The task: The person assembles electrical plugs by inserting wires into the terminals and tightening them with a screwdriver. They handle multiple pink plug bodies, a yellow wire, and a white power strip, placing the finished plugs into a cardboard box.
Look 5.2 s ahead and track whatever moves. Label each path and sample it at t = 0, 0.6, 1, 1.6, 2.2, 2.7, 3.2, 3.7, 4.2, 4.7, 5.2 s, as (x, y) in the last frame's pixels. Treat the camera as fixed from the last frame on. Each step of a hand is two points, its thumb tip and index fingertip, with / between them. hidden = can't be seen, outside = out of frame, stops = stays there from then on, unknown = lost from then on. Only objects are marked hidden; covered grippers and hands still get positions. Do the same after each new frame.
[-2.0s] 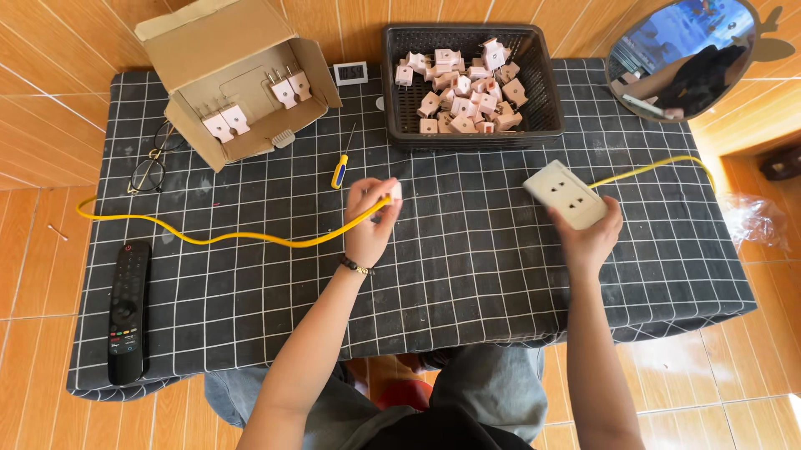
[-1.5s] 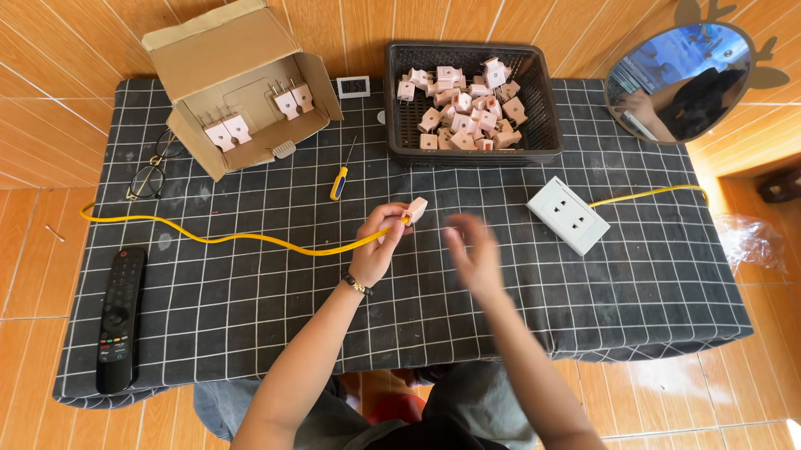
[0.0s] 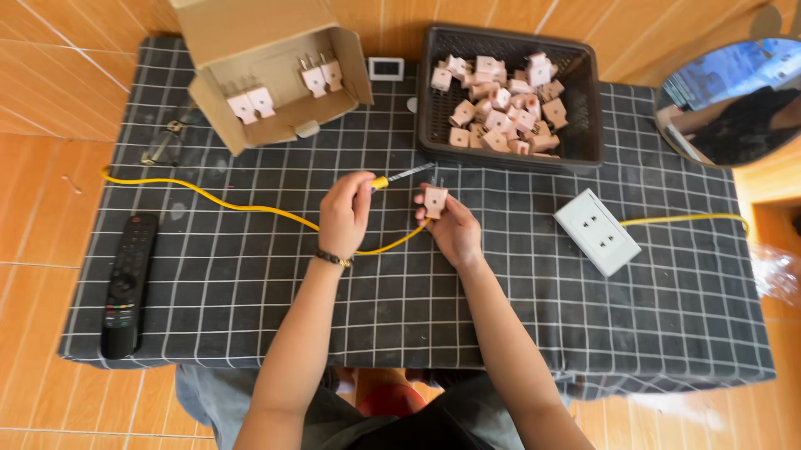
yellow-handled screwdriver: (380, 183) (388, 204) (382, 200) (381, 204) (378, 201) (385, 203) (386, 201) (391, 199) (390, 206) stops
pink plug shell half: (436, 202) (439, 200) (445, 196) (446, 196) (445, 197) (449, 196) (452, 195) (457, 193) (458, 193) (456, 194) (466, 200)
pink plug shell half: (433, 201) (437, 199) (441, 196) (442, 196) (440, 197) (445, 196) (447, 195) (452, 193) (452, 193) (450, 193) (440, 197)
left hand: (368, 183)/(375, 177) (388, 208)/(386, 202) (378, 206)/(382, 199) (370, 190)/(377, 201) (376, 204)/(380, 184) (377, 194)/(381, 198) (387, 201)/(390, 185) (383, 202)/(393, 191) (381, 195)/(388, 203) (382, 192)/(386, 201) (395, 204)/(392, 204)
right hand: (447, 198)/(422, 186) (449, 195)/(428, 183) (442, 198)/(439, 183) (438, 203)/(441, 185) (436, 204)/(439, 187) (440, 202)/(443, 185) (441, 201)/(445, 185) (448, 197)/(450, 183) (449, 197)/(451, 182) (444, 200)/(450, 186) (455, 188)/(452, 192)

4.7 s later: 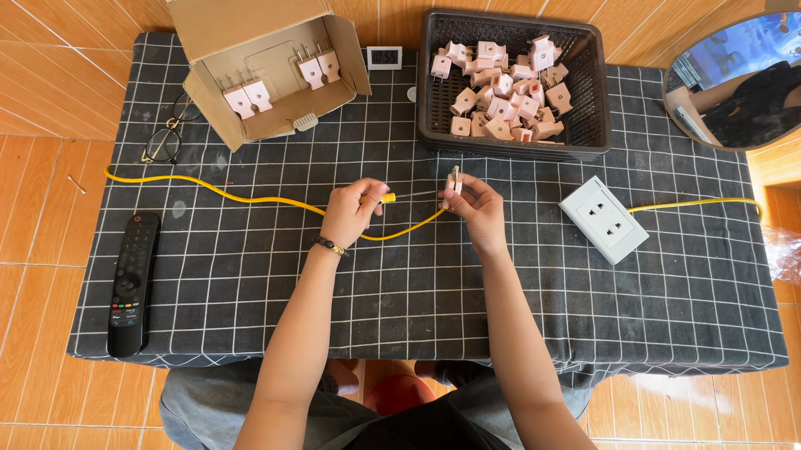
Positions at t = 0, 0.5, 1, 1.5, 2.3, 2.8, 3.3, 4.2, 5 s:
yellow-handled screwdriver: (388, 198) (389, 202) (406, 233) (401, 227) stops
pink plug shell half: (458, 185) (469, 191) (464, 191) (482, 192) stops
pink plug shell half: (452, 185) (441, 188) (425, 193) (425, 193) (425, 193) (425, 193) (425, 193) (424, 189) (495, 182)
metal plug prong: hidden (461, 175) (465, 172) (450, 154) stops
metal plug prong: hidden (468, 175) (468, 171) (454, 156) stops
left hand: (382, 186)/(387, 194) (396, 198)/(393, 197) (405, 236)/(406, 227) (406, 223)/(403, 218) (401, 223)/(403, 215) stops
right hand: (446, 192)/(451, 178) (457, 180)/(454, 183) (468, 176)/(455, 178) (488, 174)/(481, 200) (447, 198)/(447, 174) (457, 204)/(460, 201) (443, 197)/(448, 196) (407, 220)/(409, 213) (465, 202)/(467, 194)

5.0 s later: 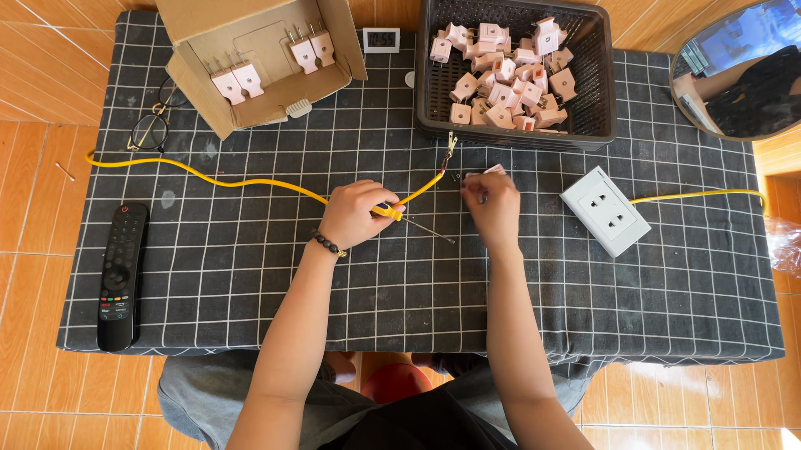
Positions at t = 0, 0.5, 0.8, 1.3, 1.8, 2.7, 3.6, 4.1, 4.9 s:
yellow cable: (268, 181) (264, 185) (264, 191) (260, 195) (261, 192) (260, 196) (261, 194) (261, 197) (257, 191)
yellow-handled screwdriver: (396, 215) (395, 223) (396, 230) (401, 211) (380, 185) (378, 185) (381, 196) (408, 225) (400, 219)
metal plug prong: (449, 143) (442, 174) (440, 171) (437, 172) (440, 175) (437, 177) (442, 177) (435, 185) (427, 164)
metal plug prong: (454, 145) (449, 167) (446, 179) (448, 181) (453, 174) (446, 172) (452, 174) (450, 177) (429, 181)
left hand: (396, 212)/(397, 204) (392, 225)/(398, 217) (398, 238)/(401, 229) (404, 216)/(411, 207) (380, 190)/(388, 177) (374, 189)/(383, 178) (374, 189)/(379, 190) (415, 233)/(414, 220) (407, 224)/(409, 210)
right hand: (464, 192)/(466, 184) (450, 176)/(445, 173) (456, 172)/(452, 169) (455, 177)/(446, 176) (455, 178)/(449, 177) (447, 176)/(442, 177) (451, 176)/(448, 177) (450, 181)/(446, 180) (433, 183)/(433, 180)

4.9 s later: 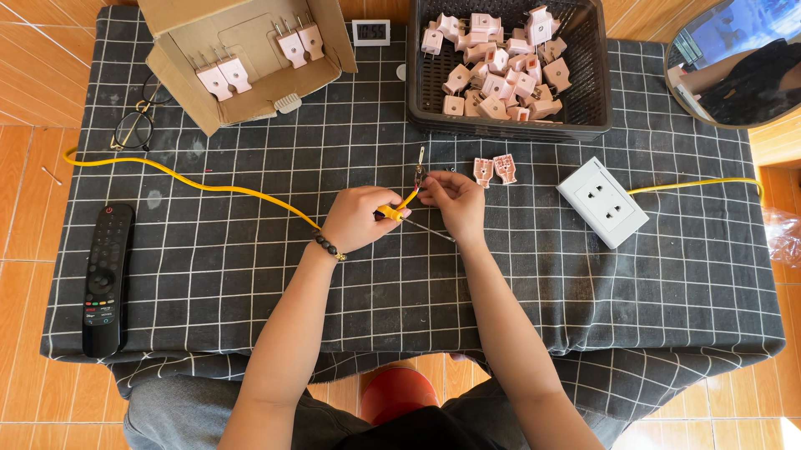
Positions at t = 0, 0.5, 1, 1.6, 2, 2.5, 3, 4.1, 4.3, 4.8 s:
yellow-handled screwdriver: (394, 215) (400, 221) (367, 184) (366, 183) (373, 183) (356, 175) (367, 181) (378, 181) stops
metal plug prong: (423, 176) (431, 173) (439, 172) (439, 172) (441, 172) (449, 167) (440, 170) (447, 166) stops
left hand: (401, 220)/(403, 206) (404, 224)/(410, 205) (371, 187)/(373, 179) (365, 187)/(372, 176) (367, 187)/(377, 177) (359, 177)/(357, 169) (368, 183)/(368, 180) (376, 183)/(381, 174) (377, 182)/(381, 175) (382, 189)/(384, 179)
right hand: (427, 178)/(427, 175) (435, 178)/(425, 174) (443, 174)/(435, 174) (441, 176)/(437, 176) (443, 174)/(439, 177) (453, 167)/(445, 168) (447, 171)/(439, 170) (451, 169)/(446, 170) stops

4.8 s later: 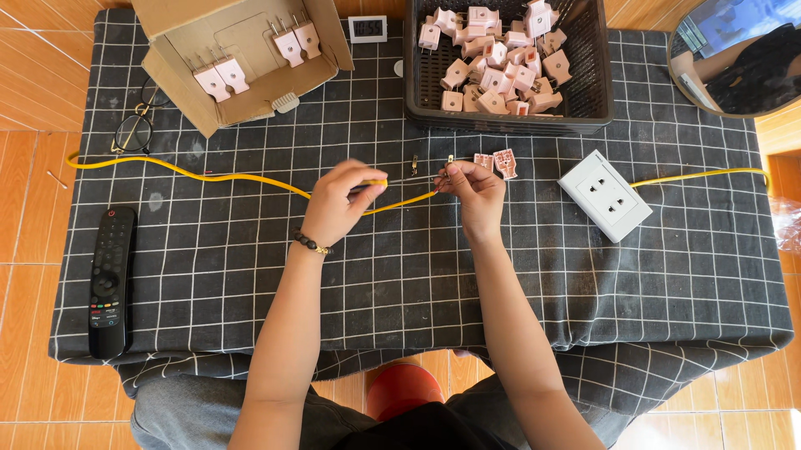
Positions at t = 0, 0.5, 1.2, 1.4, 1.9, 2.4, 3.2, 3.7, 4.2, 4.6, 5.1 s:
yellow cable: (250, 177) (252, 179) (250, 194) stops
yellow-handled screwdriver: (379, 183) (393, 203) (389, 211) (379, 199) (378, 210) (376, 204) (371, 202) (375, 207) (376, 206) (375, 204) (360, 163)
pink plug shell half: (504, 164) (504, 164) (504, 164) (504, 164) (504, 164) (503, 163) (433, 180) (416, 205) (418, 205) (420, 202) (448, 168)
metal plug prong: (449, 162) (449, 162) (460, 159) (423, 178) (406, 211) (411, 199) (408, 195) (406, 201) (406, 199) (407, 198) (446, 155)
left hand: (383, 187)/(385, 178) (400, 209)/(401, 201) (402, 214)/(390, 218) (397, 193)/(407, 185) (395, 201)/(408, 197) (392, 194)/(401, 193) (391, 192)/(400, 188) (393, 195)/(401, 195) (391, 194)/(401, 195) (393, 192)/(402, 189) (367, 170)/(354, 153)
right hand: (451, 165)/(447, 166) (454, 165)/(447, 168) (463, 163)/(455, 164) (427, 182)/(423, 184) (407, 206)/(403, 208) (498, 167)/(514, 152) (437, 182)/(427, 182) (410, 212)/(400, 199) (408, 202)/(402, 196) (410, 204)/(404, 197) (449, 168)/(443, 159)

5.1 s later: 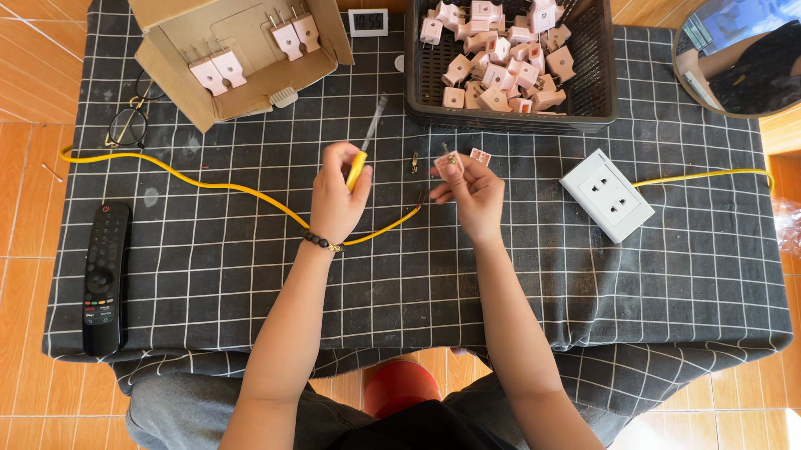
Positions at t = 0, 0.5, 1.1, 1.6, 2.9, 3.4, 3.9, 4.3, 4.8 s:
yellow-handled screwdriver: (359, 160) (392, 186) (391, 184) (392, 184) (395, 181) (396, 183) (398, 184) (399, 184) (389, 183)
left hand: (366, 167)/(353, 150) (391, 193)/(394, 183) (386, 183)/(393, 183) (386, 183)/(393, 184) (389, 179)/(394, 163) (390, 182)/(389, 154) (396, 185)/(398, 170) (397, 186)/(404, 176) (402, 188)/(392, 187)
right hand: (450, 166)/(444, 157) (453, 165)/(453, 155) (453, 167)/(454, 157) (455, 168)/(457, 155) (457, 166)/(460, 155) (457, 166)/(460, 155) (458, 167)/(460, 155) (456, 168)/(459, 158) (445, 175)/(434, 169)

